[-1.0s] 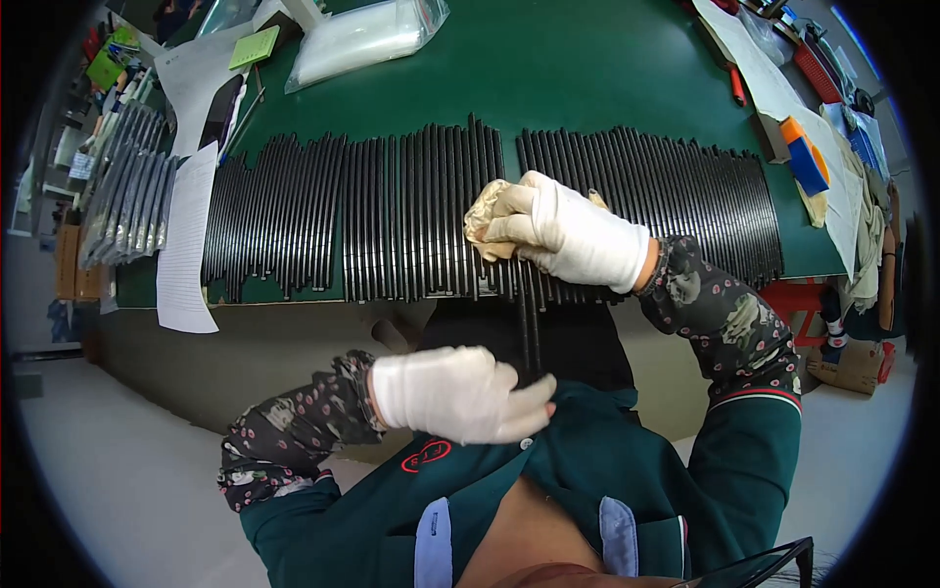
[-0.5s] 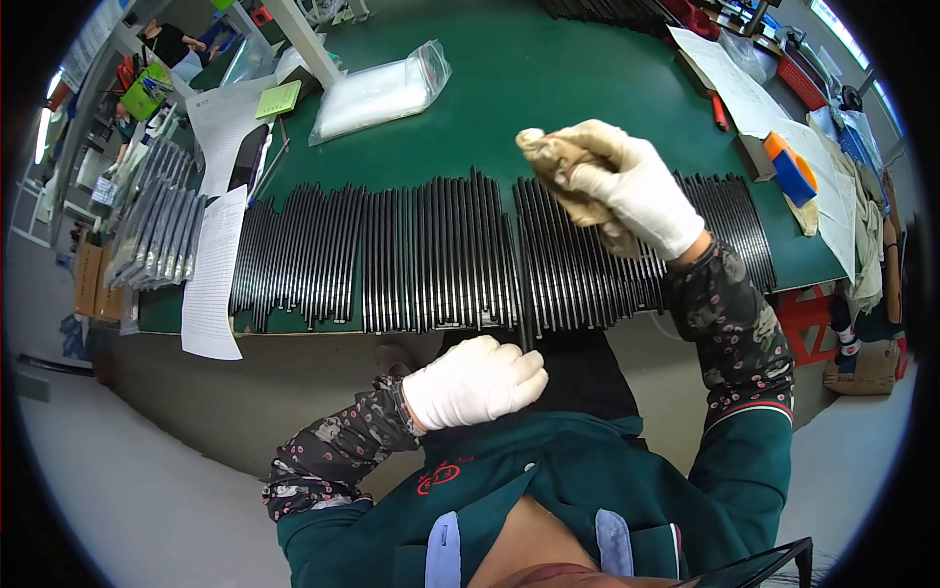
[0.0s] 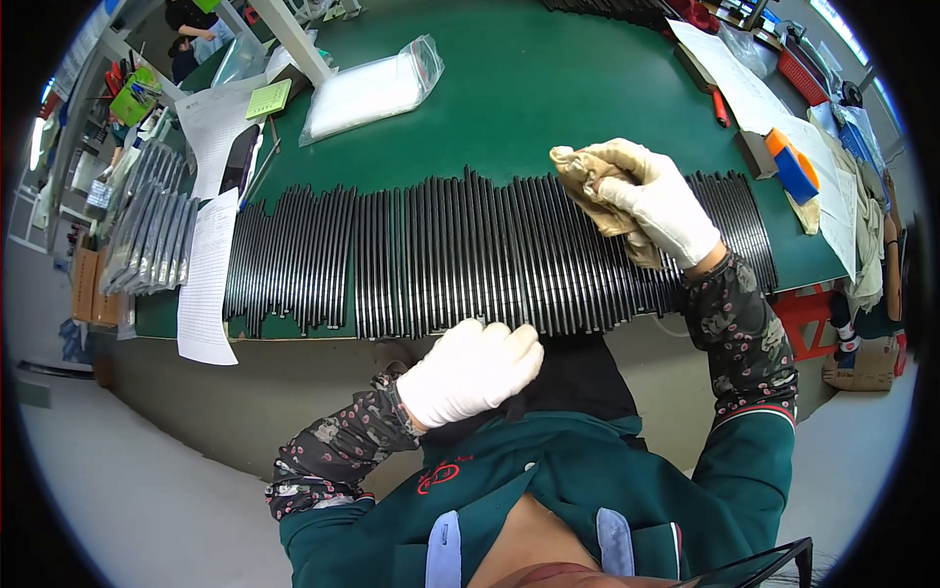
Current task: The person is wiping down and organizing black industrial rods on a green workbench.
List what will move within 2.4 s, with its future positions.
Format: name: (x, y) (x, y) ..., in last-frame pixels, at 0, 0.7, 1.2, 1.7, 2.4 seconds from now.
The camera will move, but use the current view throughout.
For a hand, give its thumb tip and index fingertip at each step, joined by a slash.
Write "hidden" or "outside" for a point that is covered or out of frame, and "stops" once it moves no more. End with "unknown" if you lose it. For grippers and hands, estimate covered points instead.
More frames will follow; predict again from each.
crumpled beige wiping cloth: (595, 188) (485, 146) (500, 161) (389, 318) (381, 376)
left hand: (516, 366)/(513, 359) (532, 368)/(557, 345) (439, 302)/(473, 264) (413, 228)/(429, 182) (420, 222)/(431, 174)
right hand: (593, 183)/(580, 160) (494, 185)/(482, 179) (511, 171)/(498, 155) (405, 338)/(389, 320) (409, 383)/(387, 380)

